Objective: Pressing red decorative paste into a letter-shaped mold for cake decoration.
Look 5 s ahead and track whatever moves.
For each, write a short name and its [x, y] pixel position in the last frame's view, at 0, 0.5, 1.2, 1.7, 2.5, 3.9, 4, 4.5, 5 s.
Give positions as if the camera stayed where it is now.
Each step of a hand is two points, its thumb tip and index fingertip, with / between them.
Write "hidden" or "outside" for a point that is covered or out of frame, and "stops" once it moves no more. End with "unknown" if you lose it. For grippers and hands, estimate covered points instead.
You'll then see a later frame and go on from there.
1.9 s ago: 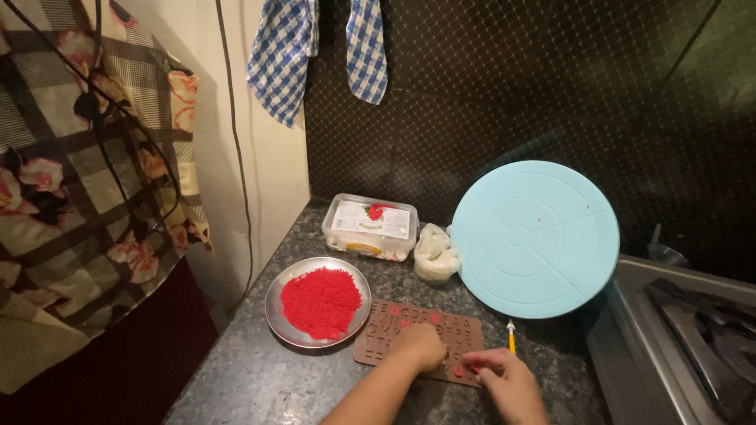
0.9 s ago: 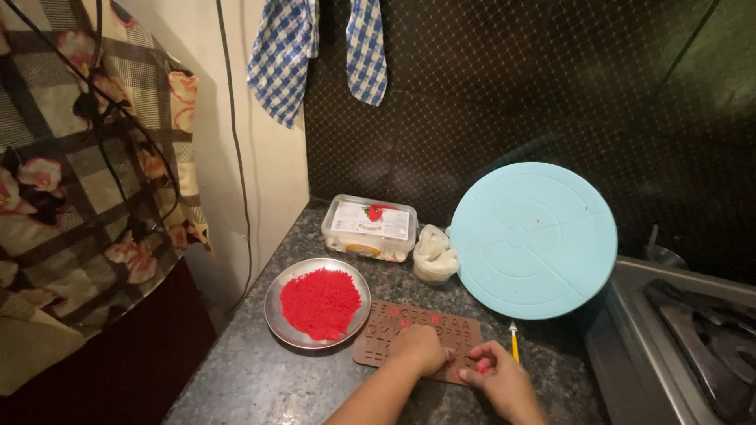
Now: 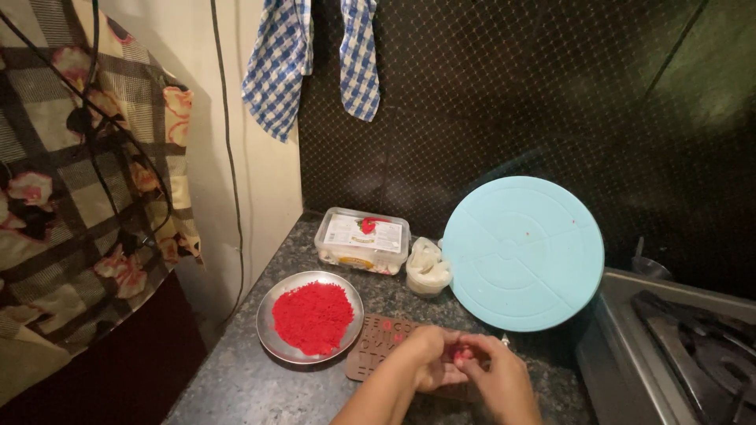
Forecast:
yellow modelling tool with white tips: [506, 341] [506, 341] [506, 341] [506, 341] [506, 341] [506, 341] [506, 341] [506, 341] [519, 373]
lump of red paste: [459, 353] [464, 344] [466, 344] [473, 354] [473, 364] [472, 385] [471, 387] stops
left hand: [455, 334]/[467, 345] [463, 341]/[469, 350] [465, 341]/[470, 346] [466, 348]/[474, 360] [469, 364]/[471, 365] [444, 341]/[446, 358] [441, 350]/[448, 361] [472, 377]/[446, 365] [479, 394]/[447, 362]
right hand: [459, 361]/[462, 342] [473, 355]/[474, 340] [473, 353]/[466, 327] [482, 360]/[478, 346] [482, 375]/[476, 351] [478, 383]/[477, 377] [476, 386]/[474, 376] [485, 398]/[491, 381] [510, 375]/[521, 366]

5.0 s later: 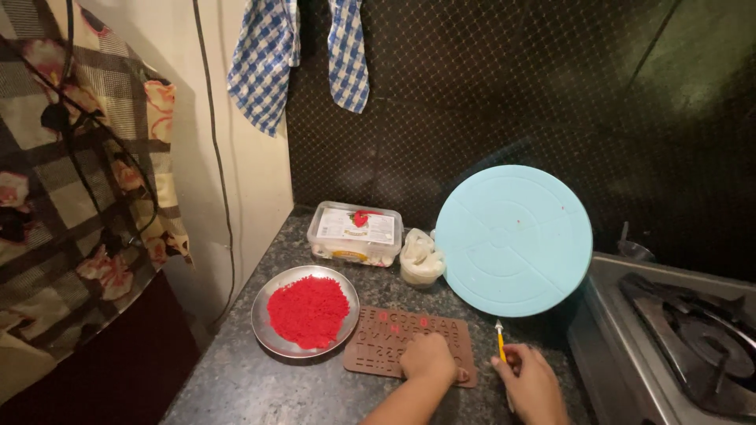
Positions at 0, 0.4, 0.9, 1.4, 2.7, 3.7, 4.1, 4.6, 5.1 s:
yellow modelling tool with white tips: [502, 353] [506, 348] [492, 357] [490, 357] [481, 362] [478, 352] [478, 354] [486, 358] [489, 351]
lump of red paste: [463, 377] [465, 377] [468, 373] [462, 372] [461, 371] [451, 353] [457, 359] [463, 365] [466, 351]
left hand: [466, 380]/[435, 350] [468, 382]/[437, 353] [444, 356]/[435, 346] [458, 349]/[435, 351] [459, 369]/[431, 352] [443, 336]/[450, 342] [448, 353]/[448, 344] [471, 357]/[460, 365] [466, 353]/[466, 357]
right hand: [496, 360]/[507, 351] [508, 361]/[503, 358] [470, 369]/[472, 367] [468, 371]/[474, 367] [467, 369]/[471, 362] [458, 358]/[456, 350] [457, 364]/[465, 353] [471, 375]/[465, 353] [471, 362]/[463, 345]

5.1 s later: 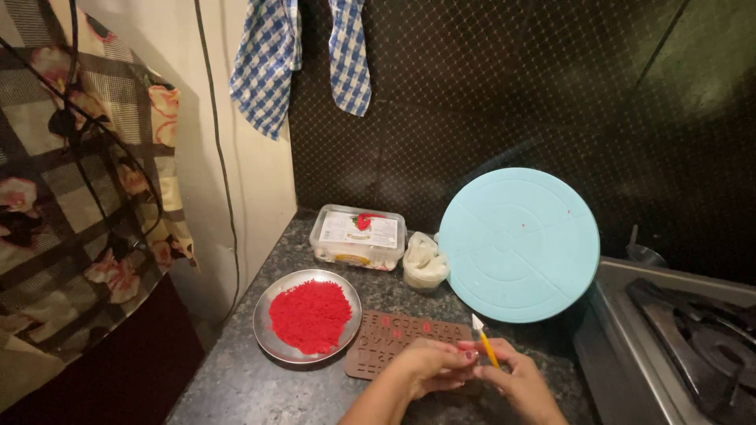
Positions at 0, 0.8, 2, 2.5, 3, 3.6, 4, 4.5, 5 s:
yellow modelling tool with white tips: [490, 353] [489, 362] [491, 357] [509, 364] [499, 383] [508, 380] [511, 377] [501, 387] [502, 381]
lump of red paste: [469, 353] [467, 361] [456, 376] [465, 380] [465, 379] [470, 382] [461, 370] stops
left hand: [469, 355]/[470, 360] [471, 358]/[472, 367] [452, 357]/[432, 354] [465, 375]/[435, 354] [465, 376]/[435, 355] [474, 389]/[432, 354] [451, 367]/[434, 348] [443, 384]/[431, 359] [450, 369]/[433, 357]
right hand: [474, 364]/[466, 347] [470, 373]/[475, 356] [461, 378]/[482, 366] [493, 364]/[498, 361] [492, 386]/[490, 379] [493, 383]/[494, 380] [504, 373]/[504, 375] [492, 392]/[493, 382] [491, 380]/[492, 376]

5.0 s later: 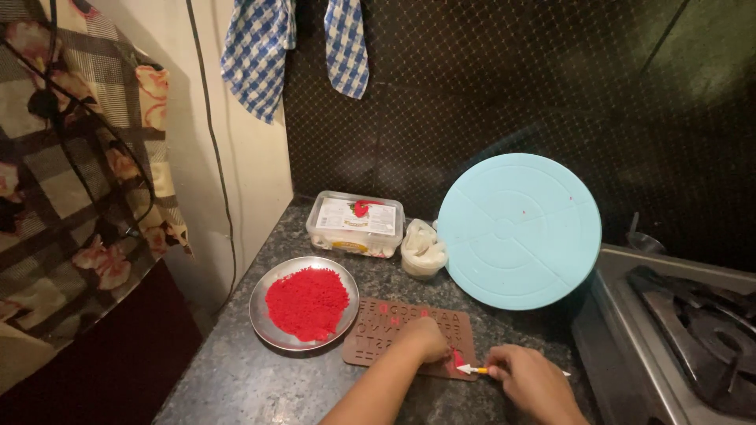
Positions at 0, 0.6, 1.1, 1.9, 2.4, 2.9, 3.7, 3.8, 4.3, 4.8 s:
left hand: [448, 357]/[432, 346] [448, 373]/[430, 349] [458, 346]/[436, 342] [441, 339]/[434, 339] [445, 338]/[433, 338] [444, 338]/[434, 335] [440, 341]/[433, 338] stops

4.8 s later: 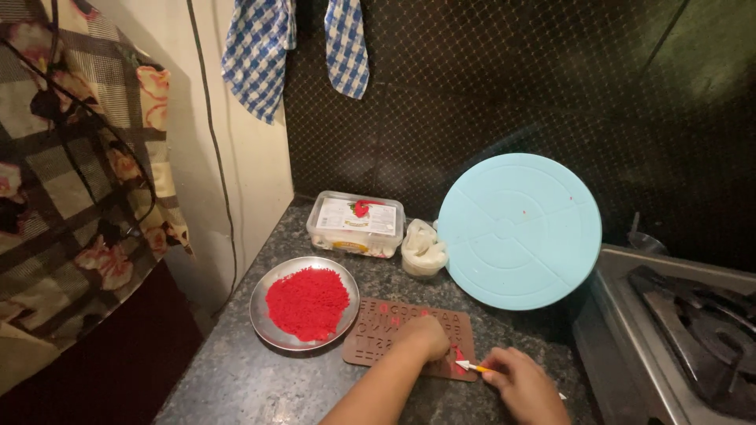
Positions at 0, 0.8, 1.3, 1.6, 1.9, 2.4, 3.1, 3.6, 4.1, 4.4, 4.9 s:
yellow modelling tool with white tips: [497, 374] [499, 367] [501, 368] [497, 378] [498, 380] [500, 380] [499, 378] [502, 367] [493, 362] stops
left hand: [439, 344]/[431, 339] [452, 347]/[434, 340] [460, 351]/[436, 343] [459, 351]/[435, 340] [456, 347]/[435, 339] [457, 348]/[435, 341] [447, 342]/[434, 337] stops
right hand: [487, 377]/[490, 368] [487, 373]/[486, 361] [494, 374]/[492, 362] [486, 377]/[480, 370] [490, 379]/[488, 372] [491, 377]/[494, 375] [493, 376]/[495, 374] [491, 366]/[492, 360] [467, 366]/[489, 372] stops

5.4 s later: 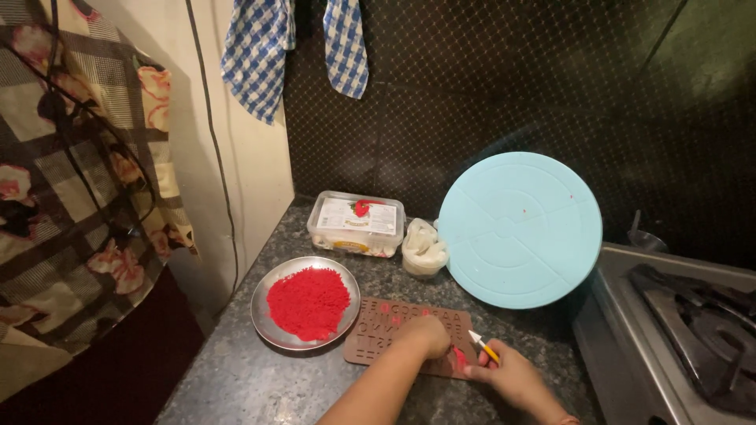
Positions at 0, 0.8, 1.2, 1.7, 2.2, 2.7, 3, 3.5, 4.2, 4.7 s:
yellow modelling tool with white tips: [493, 355] [487, 337] [473, 312] [487, 319] [480, 323] [494, 315] [482, 341] [483, 339] [508, 334] hidden
lump of red paste: [461, 357] [468, 341] [451, 328] [464, 323] [456, 322] [478, 315] [479, 324] stops
left hand: [442, 343]/[434, 340] [453, 315]/[442, 340] [448, 290]/[462, 305] [454, 315]/[465, 321] [454, 319]/[454, 331] [428, 333]/[421, 333] [436, 352]/[425, 342] [436, 351]/[425, 339] [417, 324]/[415, 327] [423, 326]/[425, 334]
right hand: [469, 370]/[487, 367] [473, 337]/[472, 341] [452, 323]/[459, 312] [471, 320]/[471, 315] [453, 333]/[457, 320] [479, 316]/[479, 311] [454, 357]/[473, 335] [453, 358]/[467, 335] [503, 336]/[510, 321] [474, 328]/[479, 318]

